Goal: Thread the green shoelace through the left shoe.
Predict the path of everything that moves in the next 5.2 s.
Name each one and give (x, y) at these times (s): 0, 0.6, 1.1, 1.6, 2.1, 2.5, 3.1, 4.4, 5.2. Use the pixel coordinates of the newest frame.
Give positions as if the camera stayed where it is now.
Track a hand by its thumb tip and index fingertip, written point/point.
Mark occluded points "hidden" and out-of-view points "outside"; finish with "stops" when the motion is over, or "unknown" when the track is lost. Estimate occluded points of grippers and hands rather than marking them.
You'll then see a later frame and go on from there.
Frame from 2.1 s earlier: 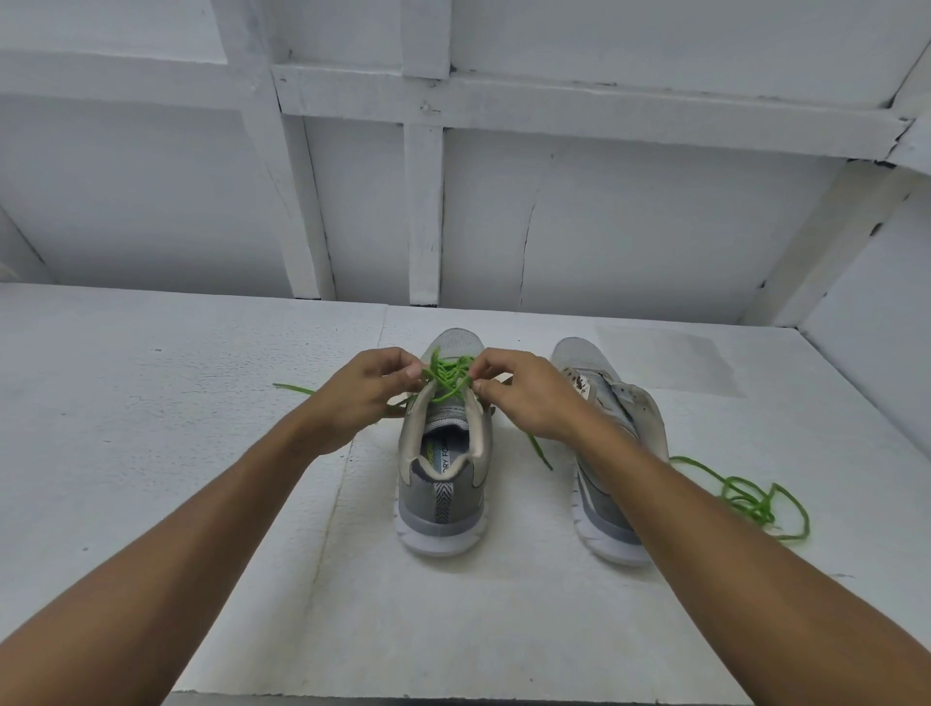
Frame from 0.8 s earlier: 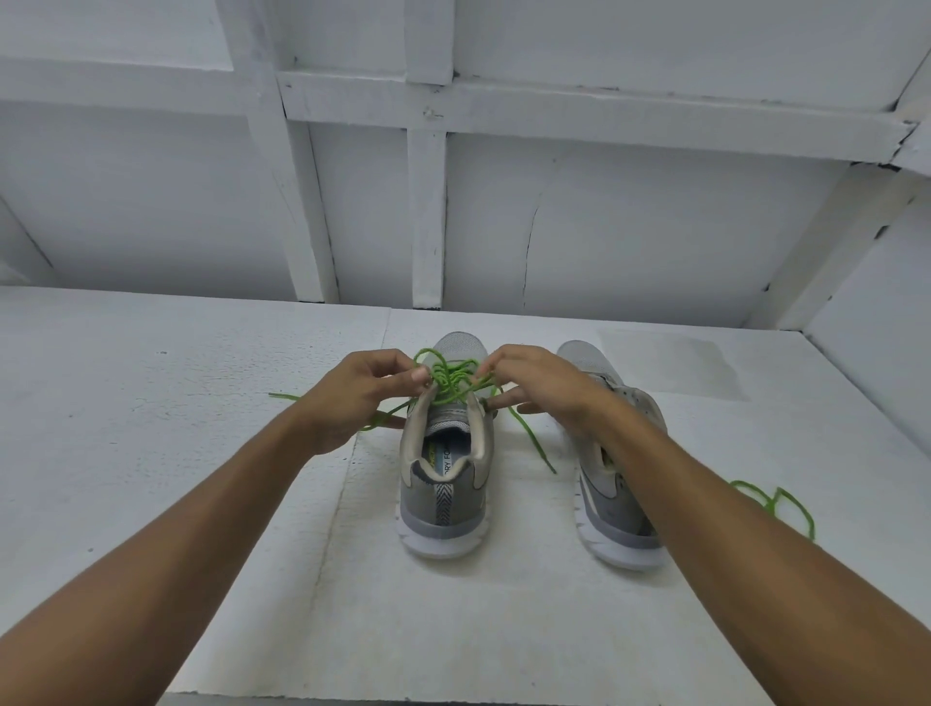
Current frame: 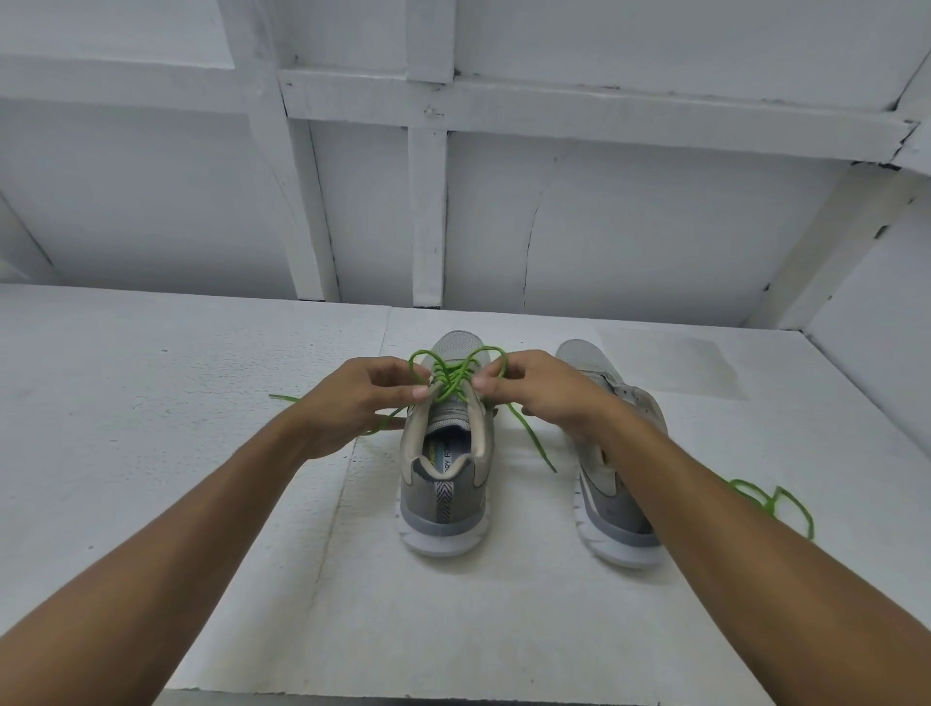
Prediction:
left hand: (429, 393)/(437, 386) (425, 386)/(426, 385) (341, 406)/(331, 425) (422, 388)/(424, 390) (406, 390)/(401, 390) (446, 444)/(435, 416) (443, 398)/(434, 398) (447, 390)/(426, 390) (402, 363)/(414, 395)
right hand: (473, 376)/(475, 387) (479, 395)/(483, 386) (545, 419)/(526, 426) (483, 382)/(475, 386) (524, 403)/(505, 399) (475, 399)/(468, 401) (457, 409)/(468, 390) (464, 387)/(471, 384) (512, 364)/(516, 370)

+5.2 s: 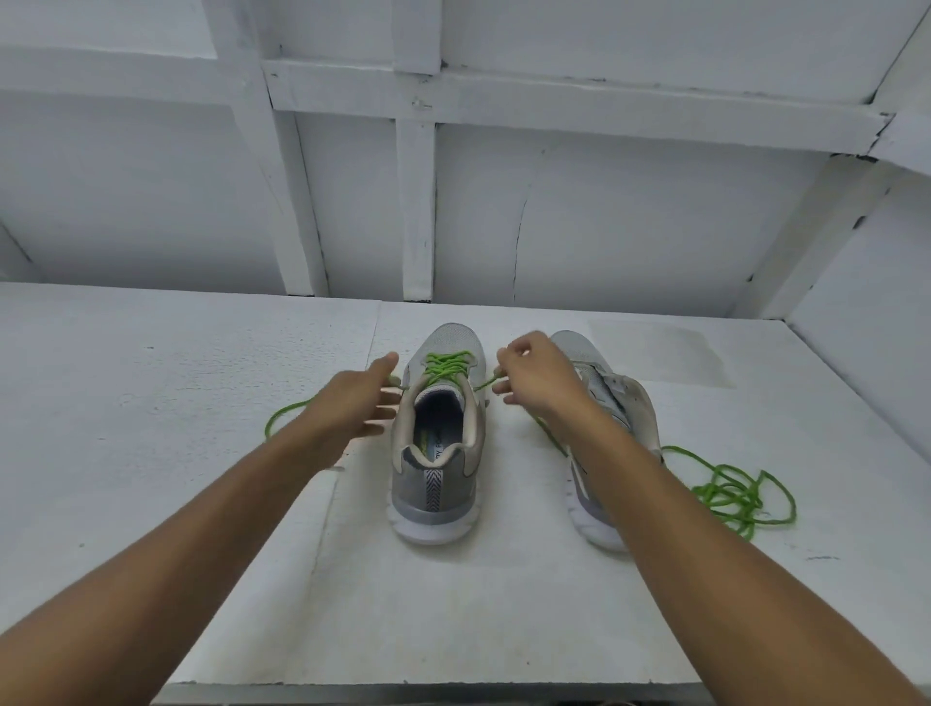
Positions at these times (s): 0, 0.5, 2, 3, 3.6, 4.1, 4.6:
left hand: (394, 355)/(406, 388) (461, 250)/(471, 268) (430, 332)/(434, 331) (395, 329)/(381, 370) (394, 356)/(382, 374) (394, 340)/(402, 342) (389, 334)/(389, 335)
right hand: (503, 355)/(508, 362) (416, 317)/(413, 319) (543, 229)/(490, 280) (502, 357)/(509, 356) (493, 385)/(486, 392) (483, 312)/(477, 325) (470, 344)/(456, 339)

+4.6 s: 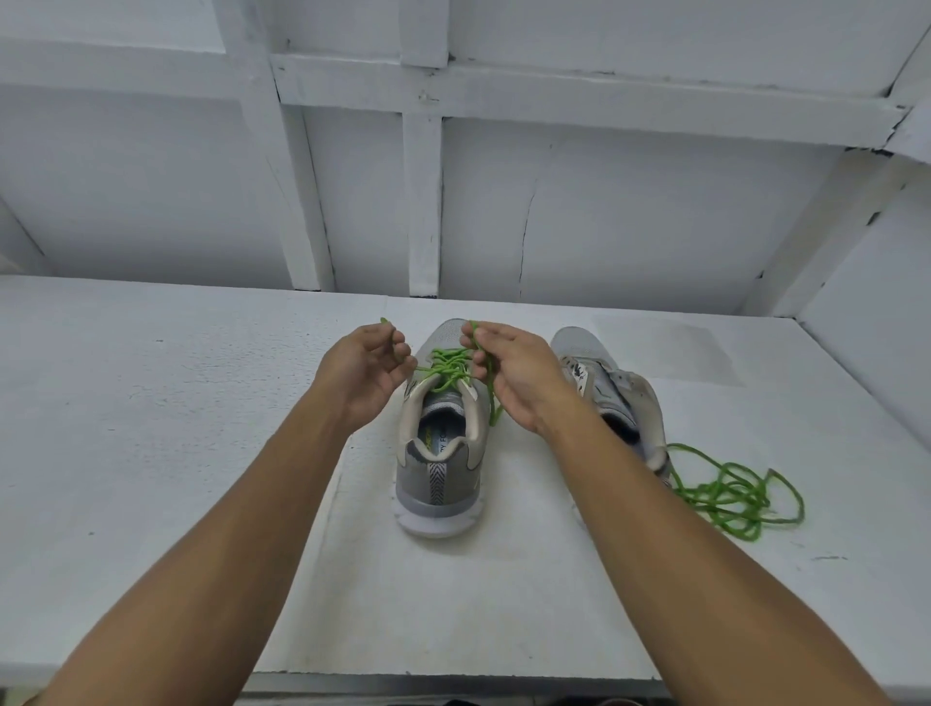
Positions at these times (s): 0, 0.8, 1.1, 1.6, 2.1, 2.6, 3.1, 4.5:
left hand: (394, 329)/(394, 329) (446, 345)/(435, 343) (453, 354)/(440, 354) (447, 350)/(435, 349) (454, 347)/(440, 355) (424, 362)/(425, 348) (422, 350)/(416, 358) (390, 332)/(401, 326)
right hand: (475, 338)/(461, 333) (452, 329)/(440, 347) (454, 338)/(462, 338) (459, 379)/(461, 367) (452, 346)/(442, 347) (478, 400)/(491, 402) (480, 395)/(506, 418) (502, 406)/(520, 413)

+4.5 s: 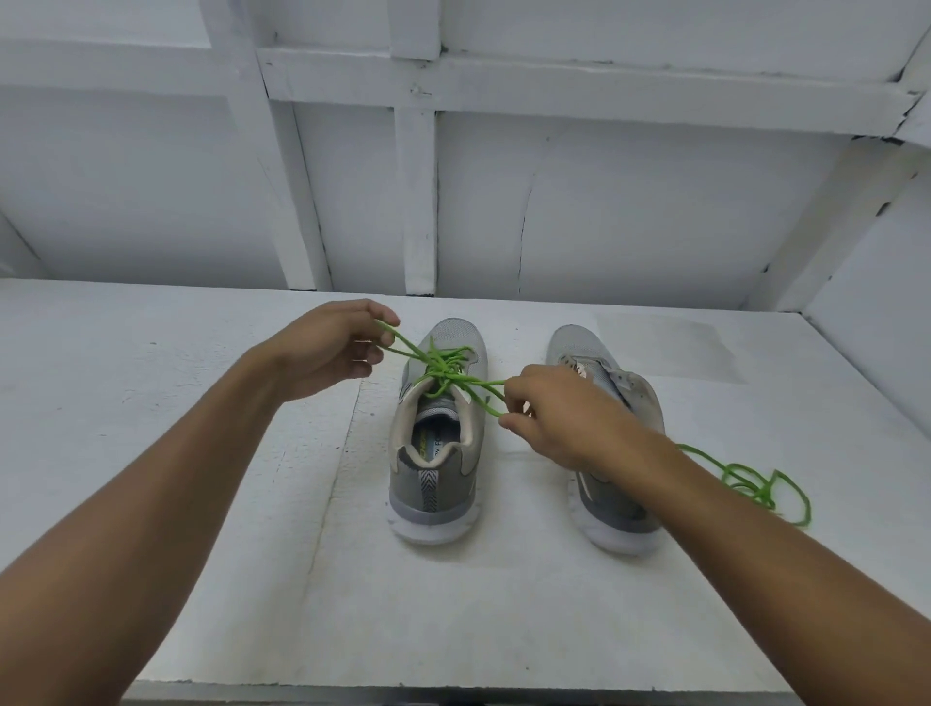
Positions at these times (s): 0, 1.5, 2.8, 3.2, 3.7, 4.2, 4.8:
left hand: (383, 334)/(394, 328) (448, 289)/(465, 276) (445, 354)/(439, 345) (446, 346)/(440, 345) (457, 343)/(446, 344) (460, 348)/(446, 348) (457, 347)/(440, 352)
right hand: (497, 409)/(517, 416) (449, 333)/(429, 332) (456, 320)/(460, 318) (449, 335)/(449, 339) (477, 363)/(464, 358) (468, 359)/(482, 351) (448, 361)/(455, 364)

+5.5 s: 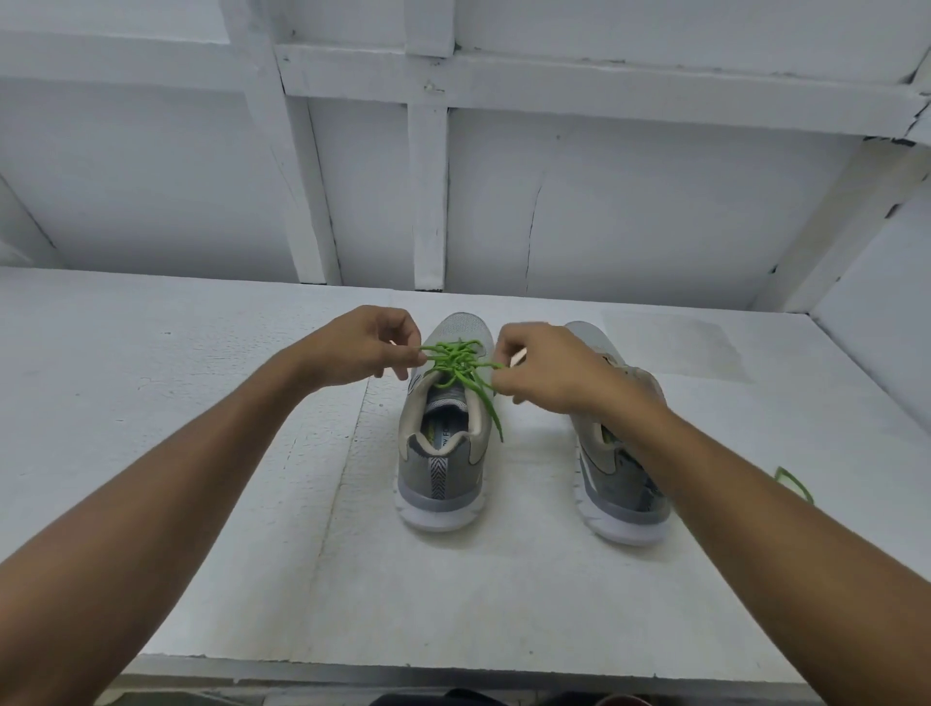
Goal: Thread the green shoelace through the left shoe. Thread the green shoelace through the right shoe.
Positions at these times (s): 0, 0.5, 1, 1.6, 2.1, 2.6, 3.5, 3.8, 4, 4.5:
green shoelace: (791, 483) (791, 483) (791, 483) (791, 483) (791, 483) (791, 483) (840, 526) (875, 517) (875, 519) (792, 506)
gray sneaker: (615, 438) (615, 438) (615, 438) (615, 438) (654, 438) (639, 438) (640, 439) (637, 443) (645, 446) (617, 436)
left hand: (429, 357)/(416, 359) (428, 354)/(414, 355) (410, 346)/(401, 350) (411, 314)/(412, 300) (614, 360)/(587, 336) (577, 391)/(567, 359) (572, 390)/(567, 358) (578, 391)/(565, 358) (595, 355)/(585, 342) (585, 359)/(563, 361)
right hand: (495, 375)/(507, 374) (496, 390)/(481, 374) (508, 380)/(495, 382) (509, 374)/(503, 344) (634, 376)/(654, 335) (621, 398)/(608, 405) (660, 448)/(640, 443) (683, 371)/(666, 380) (656, 322)/(639, 324) (610, 354)/(604, 358)

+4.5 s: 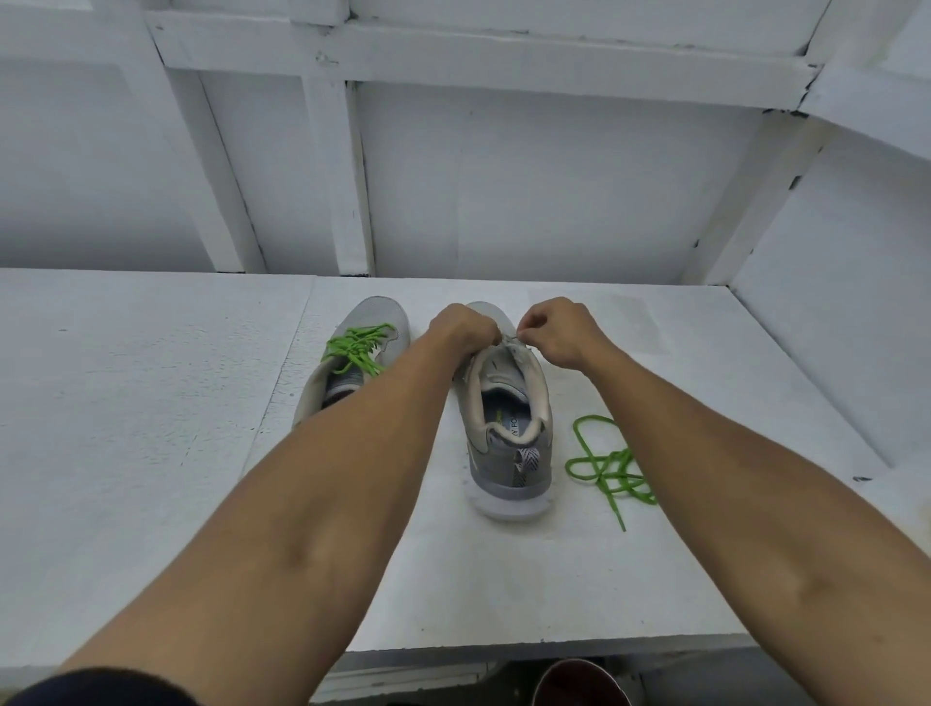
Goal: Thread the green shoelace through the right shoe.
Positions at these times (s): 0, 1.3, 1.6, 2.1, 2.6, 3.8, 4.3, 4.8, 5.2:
green shoelace: (610, 469) (604, 467) (594, 457) (593, 457) (593, 460) (610, 430) (526, 335) (466, 325) (463, 320)
left hand: (497, 337)/(479, 341) (490, 341)/(475, 340) (466, 288)/(455, 293) (469, 306)/(460, 321) (454, 341)/(461, 342) (421, 266)/(428, 274) (457, 287)/(457, 292) (369, 187)/(362, 176) (416, 145)/(409, 153)
right hand: (523, 332)/(519, 336) (512, 339)/(508, 342) (517, 338)/(512, 344) (491, 314)/(488, 323) (490, 341)/(485, 332) (537, 357)/(533, 377) stops

